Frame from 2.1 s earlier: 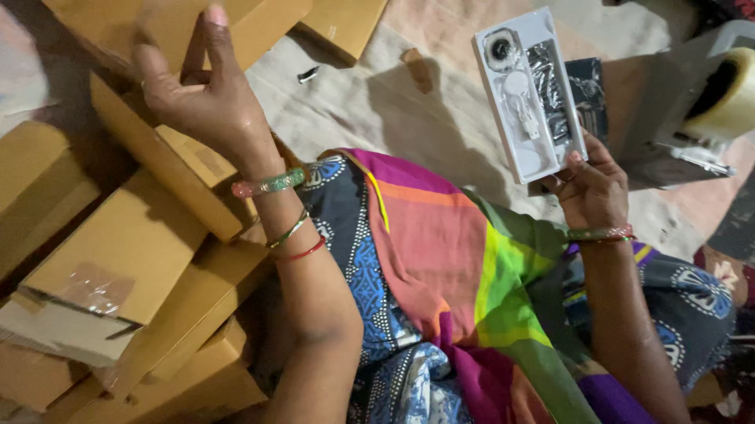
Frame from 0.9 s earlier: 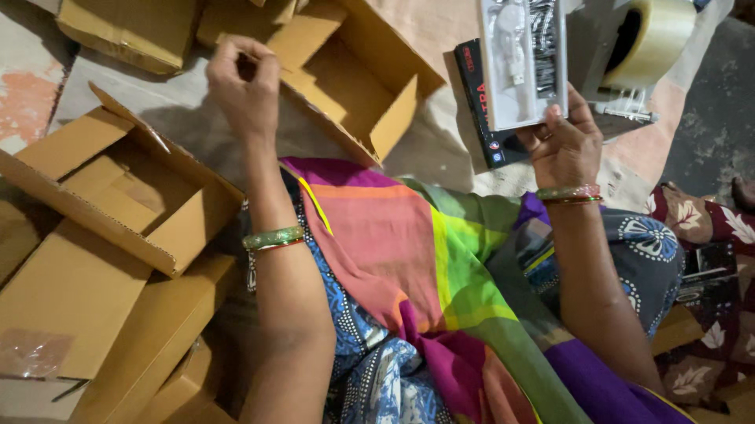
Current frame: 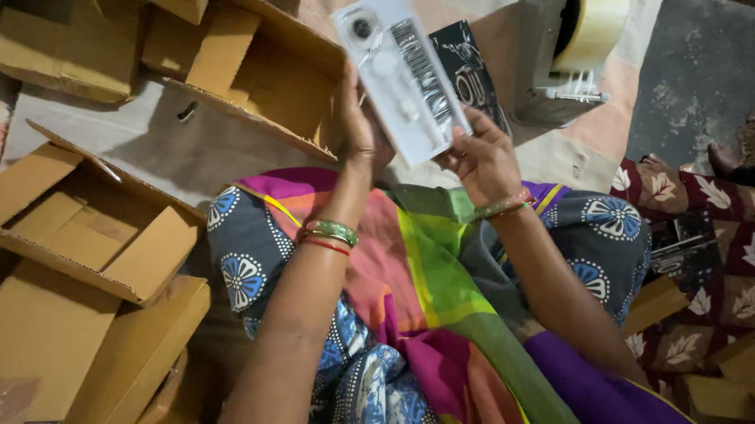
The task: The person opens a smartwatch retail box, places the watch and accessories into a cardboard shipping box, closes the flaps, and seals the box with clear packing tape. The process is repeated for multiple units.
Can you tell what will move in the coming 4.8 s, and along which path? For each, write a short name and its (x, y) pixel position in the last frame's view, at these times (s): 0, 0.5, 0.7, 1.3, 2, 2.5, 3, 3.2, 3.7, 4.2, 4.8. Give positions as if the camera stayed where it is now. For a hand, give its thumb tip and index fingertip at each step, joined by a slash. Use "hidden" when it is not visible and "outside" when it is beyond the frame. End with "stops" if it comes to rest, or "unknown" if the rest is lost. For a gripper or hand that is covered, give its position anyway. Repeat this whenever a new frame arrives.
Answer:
white tray with smartwatch and accessories: (401, 78) (388, 102) (392, 102) (386, 96) (374, 99) (379, 103) hidden hidden hidden hidden hidden
black smartwatch retail box: (468, 80) (468, 80) (460, 76) (434, 73) (377, 88) (381, 91) (396, 97) (400, 98) (442, 113) (492, 104) (464, 97)
brown cardboard shipping box: (269, 73) (269, 73) (269, 73) (269, 73) (269, 73) (269, 73) (269, 73) (269, 73) (269, 73) (272, 83) (356, 97)
left hand: (345, 64)/(399, 55) (346, 68)/(414, 55) (350, 71)/(414, 57) (348, 62)/(386, 53) (354, 71)/(397, 68) (361, 78)/(398, 60) (378, 72)/(413, 63) (374, 57)/(385, 49) (341, 76)/(343, 42) (235, 79)/(172, 44) (328, 108)/(284, 73)
right hand: (459, 134)/(453, 111) (441, 153)/(484, 78) (444, 148)/(480, 73) (457, 130)/(454, 73) (403, 165)/(423, 104) (402, 171)/(417, 104) (410, 183)/(420, 103) (436, 175)/(415, 111) (482, 128)/(490, 90) (532, 114)/(540, 95) (521, 105)/(534, 77)

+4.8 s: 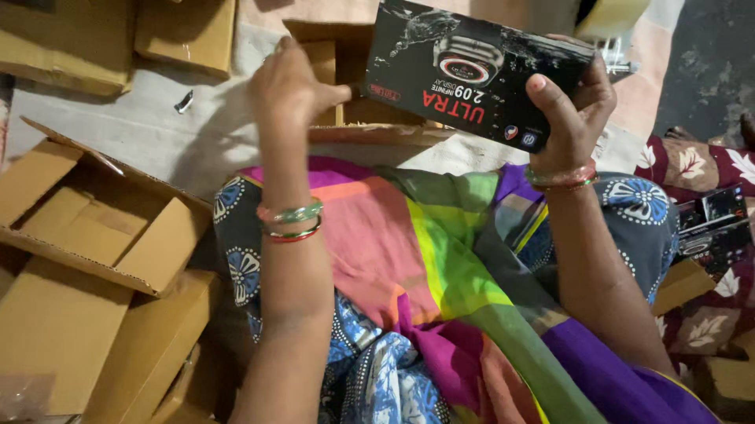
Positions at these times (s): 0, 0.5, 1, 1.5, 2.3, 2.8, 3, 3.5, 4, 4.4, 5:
black smartwatch retail box: (478, 77) (430, 56) (395, 90) (391, 95) (403, 107) (411, 105) (411, 105) (411, 105) (411, 105) hidden hidden
brown cardboard shipping box: (368, 82) (387, 101) (406, 97) (414, 94) (417, 103) (417, 103) (419, 99) (416, 101) (412, 109) stops
left hand: (340, 95)/(295, 60) (315, 86)/(339, 33) (330, 98)/(359, 54) (333, 108)/(364, 49) (333, 107)/(359, 55) (363, 122)/(370, 58) (368, 120)/(372, 44) (384, 142)/(378, 56) (357, 119)/(330, 35) (364, 115)/(355, 75) (446, 151)/(425, 94)
right hand: (539, 84)/(553, 53) (522, 74)/(553, 29) (463, 88)/(483, 55) (472, 89)/(458, 79) (464, 131)/(469, 125) (464, 105)/(472, 87) (469, 104)/(477, 60) (502, 79)/(488, 103) (469, 144)/(515, 39) (477, 141)/(478, 77) (457, 136)/(483, 73)

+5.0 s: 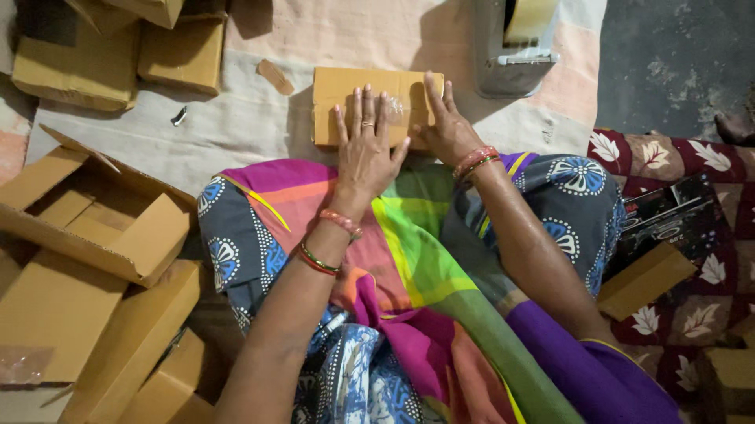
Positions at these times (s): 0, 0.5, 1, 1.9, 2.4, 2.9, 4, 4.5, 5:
strip of clear tape: hidden hidden hidden (529, 59) (452, 77) (379, 93) (378, 97) (387, 96) (387, 99)
left hand: (406, 139)/(380, 91) (385, 139)/(379, 88) (392, 135)/(373, 86) (401, 142)/(375, 80) (356, 114)/(360, 76) (365, 108)/(326, 55) (349, 100)/(326, 61) (345, 100)/(325, 67) (340, 95)/(324, 65)
right hand: (419, 129)/(432, 73) (434, 103)/(435, 85) (520, 55)/(532, 34) (536, 66)/(535, 75) (547, 97)/(550, 102) (398, 87)/(398, 82) (391, 87)/(395, 53) (338, 146)/(359, 86) (342, 119)/(375, 68)

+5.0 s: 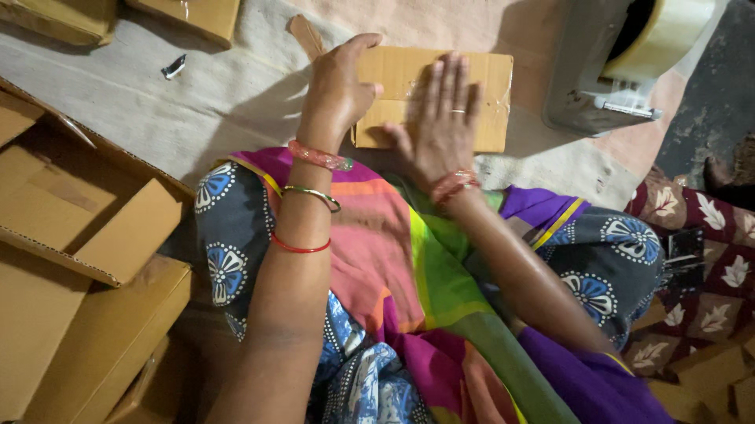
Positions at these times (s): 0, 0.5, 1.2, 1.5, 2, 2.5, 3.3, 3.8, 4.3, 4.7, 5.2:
brown cardboard shipping box: (433, 99) (426, 102) (429, 100) (430, 102) (440, 99) (422, 121) (426, 118) (442, 105) (442, 97) (464, 80) (434, 103)
left hand: (382, 81)/(372, 36) (382, 52)/(354, 62) (386, 55)/(350, 38) (390, 60)/(349, 40) (370, 67)/(365, 66) (367, 82)/(366, 56) (382, 71)/(363, 48) (360, 33)/(370, 22) (368, 36)/(379, 45) (333, 26)/(361, 17) (411, 66)/(355, 45)
right hand: (384, 118)/(438, 61) (351, 115)/(366, 59) (472, 106)/(514, 64) (466, 106)/(514, 64) (524, 75)/(514, 70) (463, 111)/(506, 77) (449, 118)/(506, 77) (378, 91)/(398, 35) (467, 88)/(528, 65) (628, 76)/(576, 53) (443, 105)/(490, 67)

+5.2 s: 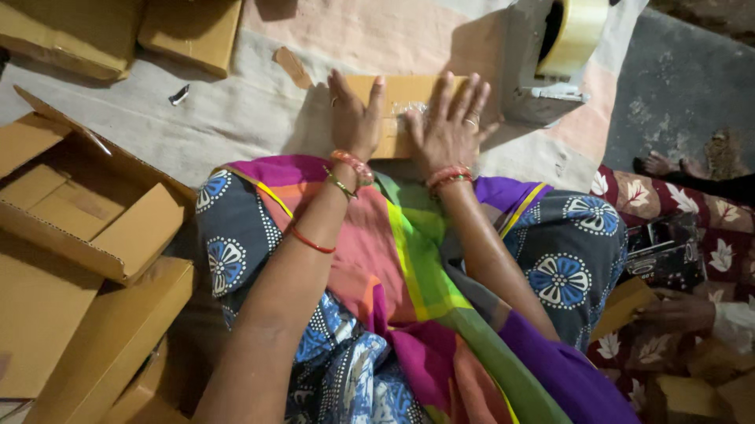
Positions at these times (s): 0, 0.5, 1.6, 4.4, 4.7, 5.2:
brown cardboard shipping box: (403, 115) (404, 119) (417, 130) hidden hidden hidden
strip of clear tape: (405, 114) (405, 114) (415, 132) hidden hidden hidden
black smartwatch retail box: hidden hidden hidden hidden (406, 87) (403, 116)
left hand: (379, 86)/(332, 76) (381, 84)/(331, 71) (331, 88)/(344, 75) (313, 57)/(318, 53) (335, 62)/(335, 66) (382, 100)/(376, 115)
right hand: (410, 115)/(446, 79) (402, 111)/(421, 70) (472, 134)/(491, 102) outside (433, 118)/(429, 123) (388, 174)/(434, 128)

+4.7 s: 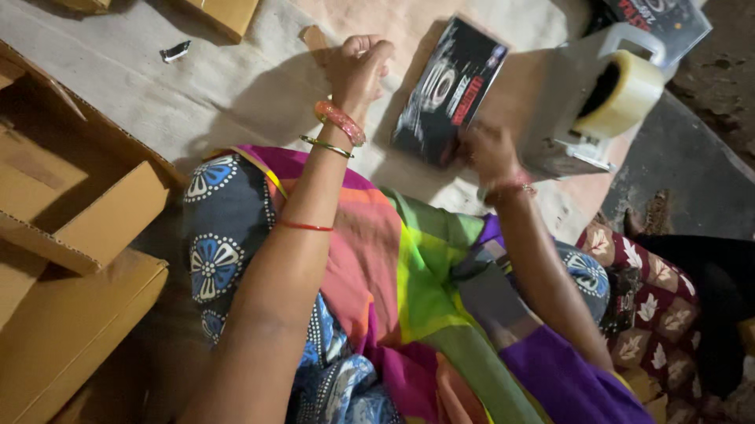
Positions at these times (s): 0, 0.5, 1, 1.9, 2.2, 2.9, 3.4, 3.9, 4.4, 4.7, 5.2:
black smartwatch retail box: (449, 92) (451, 126) (467, 101) (477, 102) (478, 101) (520, 111) stops
white plastic tray: hidden hidden hidden (437, 100) (427, 98) (438, 98) (406, 93) (436, 112) (442, 122) (455, 131) (411, 100)
white paper leaflet: hidden hidden hidden (465, 127) (465, 127) (457, 110) (499, 102) stops
smartwatch body: hidden hidden hidden (469, 61) (469, 61) (436, 50) (438, 53) (440, 56) (483, 78) (507, 90) (507, 90)
black ribbed watch strap: hidden hidden hidden hidden (451, 117) (457, 102) (426, 111) (452, 131) (445, 132) (442, 132) (436, 132)
white charging cable: hidden hidden hidden hidden hidden hidden (399, 126) (424, 149) hidden hidden hidden
left hand: (390, 47)/(384, 50) (423, 100)/(410, 112) (424, 108)/(426, 91) (427, 100)/(424, 88) (410, 89)/(408, 83) (422, 88)/(412, 51) (390, 69)/(370, 66) (425, 73)/(420, 82) (479, 89)/(444, 45) (486, 125)/(461, 54) (381, 40)/(404, 44)
right hand: (465, 129)/(456, 132) (415, 177)/(471, 143) (444, 163)/(487, 117) (463, 153)/(480, 112) (471, 151)/(494, 107) (449, 144)/(471, 126) (478, 132)/(483, 133) (453, 139)/(472, 99) (483, 125)/(456, 112) (504, 117)/(470, 109) (423, 164)/(445, 136)

